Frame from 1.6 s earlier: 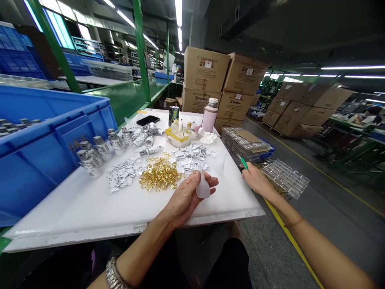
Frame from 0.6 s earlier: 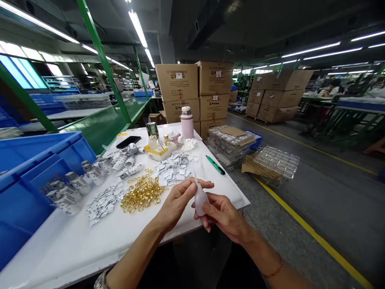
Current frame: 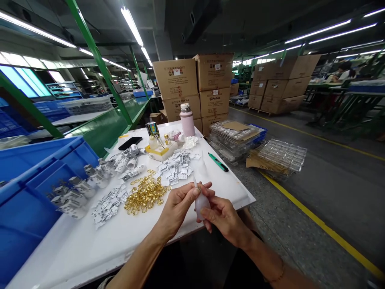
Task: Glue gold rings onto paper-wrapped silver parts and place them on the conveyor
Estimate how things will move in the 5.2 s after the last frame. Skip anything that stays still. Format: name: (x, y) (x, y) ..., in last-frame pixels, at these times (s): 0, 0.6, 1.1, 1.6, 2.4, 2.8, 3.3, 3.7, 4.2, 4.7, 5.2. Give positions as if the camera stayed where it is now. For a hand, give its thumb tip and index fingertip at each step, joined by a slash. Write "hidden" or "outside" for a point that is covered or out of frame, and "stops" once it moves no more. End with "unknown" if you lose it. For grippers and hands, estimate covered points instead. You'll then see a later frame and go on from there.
green utility knife: (218, 162) (218, 162) (218, 162) (218, 162) (218, 162) (218, 162) (215, 160) (204, 151) stops
translucent glue bottle: (203, 207) (212, 257) (212, 195) (215, 195) (216, 195) (216, 196) (210, 198) stops
translucent glue bottle: (203, 169) (203, 169) (203, 169) (203, 169) (203, 169) (203, 169) (203, 169) (203, 169) (207, 166) (232, 230) (228, 250)
pointed glue nozzle cap: (197, 187) (190, 219) (207, 185) (208, 185) (208, 187) (203, 183) (189, 201) (189, 200) (189, 200) (191, 200) (193, 200)
pointed glue nozzle cap: hidden hidden hidden hidden hidden hidden hidden (204, 156) (208, 155) (220, 202) (215, 223)
left hand: (199, 190)/(210, 198) (204, 240)/(218, 249) (213, 192)/(214, 189) (215, 189)/(213, 187) (214, 188)/(209, 187) (208, 186)/(204, 185) (194, 202)/(195, 200) (191, 202)/(194, 199) (191, 201)/(192, 202) (203, 216)/(208, 210) (228, 236)/(240, 239)
right hand: (202, 212)/(194, 203) (219, 266)/(203, 256) (205, 197)/(208, 198) (206, 198)/(210, 198) (207, 200)/(211, 198) (208, 202)/(212, 199) (216, 163)/(218, 161) (205, 153)/(206, 149) (200, 165)/(205, 167) (234, 229)/(219, 238) (232, 250)/(213, 245)

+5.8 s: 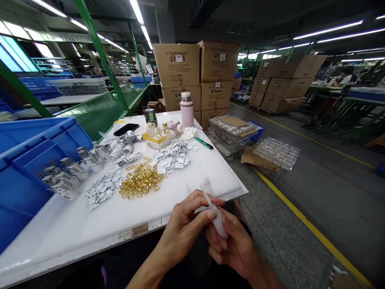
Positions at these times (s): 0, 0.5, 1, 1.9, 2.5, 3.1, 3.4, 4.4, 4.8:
translucent glue bottle: (220, 222) (221, 213) (217, 215) (226, 177) (221, 174) (220, 173) (220, 172) (218, 170) (217, 170)
pointed glue nozzle cap: (208, 199) (210, 201) (204, 210) (178, 195) (176, 197) stops
left hand: (215, 211)/(222, 208) (215, 211)/(213, 202) (209, 214)/(211, 207) (182, 194)/(186, 195) (179, 196)/(184, 197) stops
right hand: (222, 215)/(203, 208) (223, 207)/(215, 214) (217, 207)/(209, 216) (220, 172)/(228, 183) (212, 171)/(223, 180) (210, 171)/(222, 180) (210, 171)/(222, 178) (209, 171)/(220, 177) (207, 171)/(218, 176)

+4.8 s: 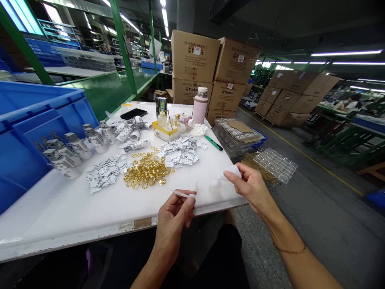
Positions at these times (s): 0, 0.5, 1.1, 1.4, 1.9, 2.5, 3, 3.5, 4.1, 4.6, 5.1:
translucent glue bottle: (232, 173) (232, 172) (230, 172) (229, 171) (228, 171) (228, 171) (230, 172) (232, 173) (233, 179) (220, 204) (215, 235)
pointed glue nozzle cap: (186, 195) (187, 196) (186, 196) (186, 196) (187, 196) (187, 196) (187, 196) (186, 195) (190, 191) (195, 199) (203, 210)
left hand: (192, 196)/(195, 195) (192, 196)/(195, 196) (193, 196)/(195, 196) (192, 196)/(196, 196) (193, 197)/(195, 196) (193, 196)/(196, 196) (193, 196)/(196, 195) (193, 196)/(195, 196) (195, 192)/(198, 190) (205, 201)/(206, 199) (209, 224)/(220, 217)
right hand: (225, 172)/(234, 180) (223, 173)/(235, 181) (222, 174)/(233, 180) (222, 175)/(232, 180) (221, 174)/(231, 178) (221, 175)/(232, 179) (222, 175)/(233, 180) (227, 171)/(236, 179) (232, 174)/(239, 186) (221, 203)/(215, 207) (220, 226)/(207, 244)

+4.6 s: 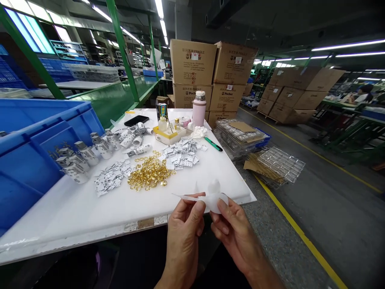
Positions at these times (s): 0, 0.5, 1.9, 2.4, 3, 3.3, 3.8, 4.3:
translucent glue bottle: (214, 187) (214, 187) (214, 187) (214, 187) (214, 187) (218, 188) (212, 196) (202, 213)
translucent glue bottle: (217, 202) (211, 231) outside hidden hidden hidden hidden hidden
pointed glue nozzle cap: (196, 188) hidden hidden hidden (195, 189) (201, 182) (213, 180) (195, 190)
pointed glue nozzle cap: (192, 198) (199, 208) outside hidden hidden hidden hidden hidden
left hand: (201, 200)/(203, 198) (204, 220)/(214, 213) outside outside (197, 191)/(194, 185) (202, 184)/(197, 187) (215, 186)/(210, 188) (197, 197)/(203, 193)
right hand: (217, 201)/(212, 205) (216, 223)/(204, 240) outside unknown

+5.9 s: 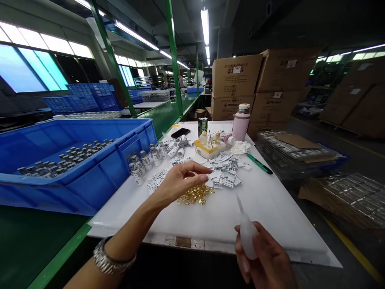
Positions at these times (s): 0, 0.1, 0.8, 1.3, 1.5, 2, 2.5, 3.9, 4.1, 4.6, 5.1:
translucent glue bottle: (249, 238) (246, 232) (252, 257) (264, 244) (275, 248) (289, 241) (297, 235) (294, 245) (293, 245) (290, 244) (309, 252)
pointed glue nozzle cap: (242, 211) (239, 206) (242, 221) (254, 211) (264, 214) (273, 217) (258, 244) (252, 245) (251, 245) (249, 245) (264, 251)
paper-wrapped silver cylindrical part: (181, 161) (181, 161) (181, 161) (184, 158) (177, 159) (213, 221) (214, 230) (222, 232) stops
left hand: (211, 179)/(214, 176) (224, 191)/(224, 188) (263, 247)/(269, 247) (196, 154)/(194, 150) (189, 144)/(188, 141) (207, 225)/(215, 222) (218, 232)/(220, 219) (217, 232)/(226, 222) (217, 232)/(225, 221) (217, 232)/(225, 221) (216, 233)/(226, 224)
right hand: (251, 230)/(234, 234) (250, 228)/(236, 232) (258, 240)/(237, 263) (270, 233)/(247, 235) (282, 238)/(258, 241) (295, 224)/(282, 232) (295, 222)/(282, 222) (285, 232)/(275, 231) (283, 230)/(275, 231) (279, 230)/(274, 232) (301, 243)/(289, 239)

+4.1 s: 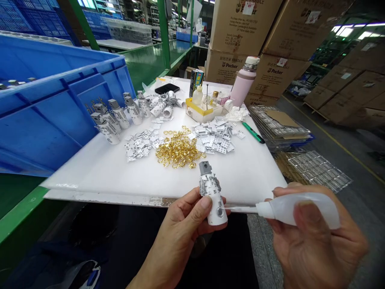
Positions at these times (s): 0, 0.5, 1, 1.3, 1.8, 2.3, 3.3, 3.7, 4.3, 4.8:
translucent glue bottle: (304, 210) (304, 211) (325, 218) (310, 218) (303, 216) (291, 194) (253, 161) stops
pointed glue nozzle cap: (251, 210) (250, 209) (265, 214) (254, 218) (251, 217) (264, 205) (268, 152) stops
paper-wrapped silver cylindrical part: (213, 196) (212, 196) (212, 196) (212, 196) (211, 196) (209, 195) (169, 195) (165, 190) (179, 191) (190, 196)
small gold ring: hidden hidden hidden hidden hidden hidden (201, 155) (205, 161) (218, 187) (219, 194)
left hand: (212, 196)/(220, 186) (211, 196)/(220, 185) (210, 197)/(221, 188) (211, 196)/(223, 187) (210, 196)/(221, 188) (207, 195)/(219, 187) (178, 192)/(189, 186) (178, 188)/(188, 180) (189, 189)/(199, 180) (197, 193)/(208, 183)
right hand: (300, 197)/(282, 197) (297, 197)/(281, 197) (320, 210)/(297, 205) (305, 208)/(286, 203) (300, 209)/(283, 204) (305, 182)/(281, 185) (206, 158)/(201, 158) (206, 164)/(205, 157) (216, 195)/(222, 195) (220, 201)/(222, 188)

